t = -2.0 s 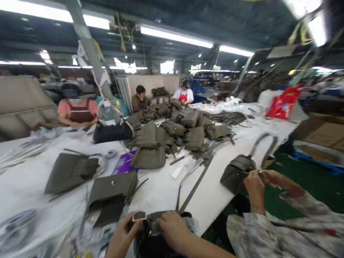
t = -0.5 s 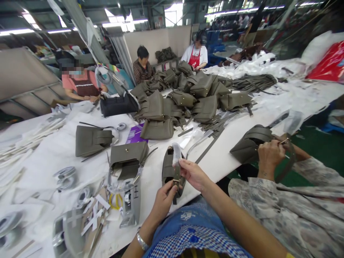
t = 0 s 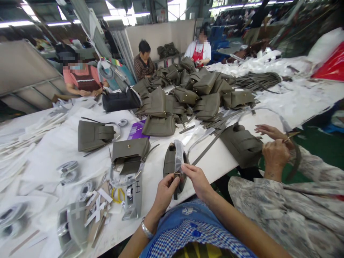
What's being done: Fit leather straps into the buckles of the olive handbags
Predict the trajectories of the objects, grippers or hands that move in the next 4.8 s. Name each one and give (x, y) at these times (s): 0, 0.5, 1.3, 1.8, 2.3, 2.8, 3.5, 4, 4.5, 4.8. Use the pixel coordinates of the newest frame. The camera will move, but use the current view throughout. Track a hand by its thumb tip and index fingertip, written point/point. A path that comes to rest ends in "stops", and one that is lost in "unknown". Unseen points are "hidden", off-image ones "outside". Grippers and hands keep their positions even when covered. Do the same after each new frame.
left hand: (179, 178)/(182, 178) (177, 175)/(176, 172) (175, 169)/(176, 170) (174, 174)/(175, 174) (172, 181)/(173, 181) (171, 181)/(170, 175) (174, 181)/(174, 179) (173, 176)/(175, 174) (174, 171)/(177, 170) (176, 168)/(178, 168)
right hand: (182, 166)/(178, 170) (177, 176)/(173, 169) (177, 177)/(174, 182) (178, 177)/(175, 166) (177, 179)/(175, 166) (177, 178)/(173, 177) (178, 180)/(176, 174) (178, 175)/(176, 176) (179, 172)/(178, 173) (180, 170)/(178, 171)

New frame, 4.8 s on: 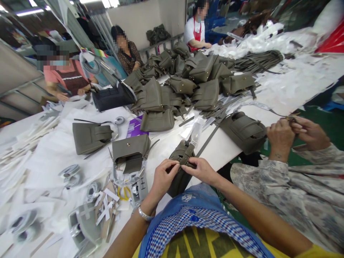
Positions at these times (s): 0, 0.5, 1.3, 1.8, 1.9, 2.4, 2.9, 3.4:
olive leather handbag: (181, 167) (180, 168) (187, 165) (173, 163) (137, 152) (63, 151) stops
left hand: (179, 165)/(181, 165) (178, 166)/(180, 164) (181, 171)/(180, 163) (164, 160)/(160, 152) (121, 135)/(118, 135) (118, 116)/(114, 111) (164, 94)/(153, 87) (147, 91)/(145, 89)
right hand: (183, 167)/(182, 167) (183, 168)/(183, 170) (183, 172)/(182, 170) (184, 161)/(180, 153) (193, 152)/(191, 147) (186, 157)/(183, 157) (247, 117)/(248, 102) (186, 120)/(182, 112)

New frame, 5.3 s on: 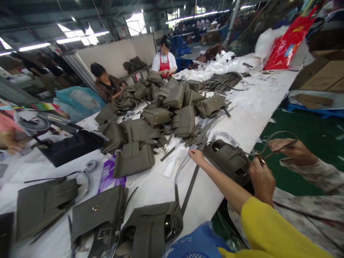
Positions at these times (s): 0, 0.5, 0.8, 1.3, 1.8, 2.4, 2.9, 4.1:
olive leather handbag: hidden (156, 226) (156, 226) (156, 226) (156, 226) (156, 226) (156, 226) (152, 236)
olive strap with plastic sleeve: (184, 162) (184, 167) (172, 167) (149, 173) (130, 204) (135, 218) (139, 211) (132, 219)
right hand: (184, 155)/(185, 160) (181, 159)/(181, 163) (172, 165)/(169, 166) (176, 185)/(157, 187) (186, 172)/(179, 169) (166, 198)/(162, 198) (174, 211)/(169, 208) (169, 233)/(167, 223)

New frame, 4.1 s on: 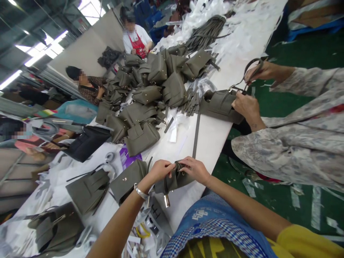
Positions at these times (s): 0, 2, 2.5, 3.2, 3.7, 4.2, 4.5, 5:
olive strap with plastic sleeve: (156, 179) hidden hidden (143, 203) (139, 193) (142, 199) (141, 200) (144, 195)
right hand: (181, 169)/(178, 163) (228, 112)/(228, 112) (250, 95)/(238, 91) (190, 178)/(189, 179) (199, 169)/(197, 169) (186, 174)/(185, 176) (185, 177)/(185, 178) (205, 169)/(205, 170)

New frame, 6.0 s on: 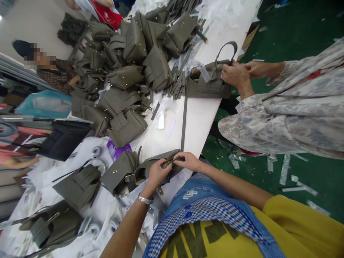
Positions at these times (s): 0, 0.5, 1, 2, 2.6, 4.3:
olive leather handbag: (160, 166) (159, 166) (159, 166) (158, 165) (154, 174) outside
olive strap with plastic sleeve: (134, 196) (133, 197) (133, 196) (134, 194) (150, 180) outside
left hand: (170, 164)/(170, 165) (171, 164)/(170, 165) (170, 164)/(169, 165) (169, 165)/(168, 164) (133, 182)/(137, 178) outside/(7, 211)
right hand: (175, 162)/(174, 161) (175, 163)/(174, 162) (173, 163)/(174, 162) (173, 164)/(173, 163) (170, 162)/(167, 158) outside/(36, 255)

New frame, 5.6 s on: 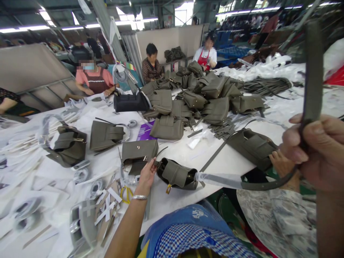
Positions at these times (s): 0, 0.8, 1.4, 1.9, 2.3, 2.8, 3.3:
olive leather handbag: (177, 175) (182, 181) (181, 183) (179, 182) (178, 182) (178, 182) (177, 184)
left hand: (153, 160)/(154, 158) (174, 177)/(177, 171) (173, 186)/(178, 175) (165, 172)/(167, 166) (162, 172)/(165, 166) (164, 175)/(166, 168) (172, 182)/(174, 176)

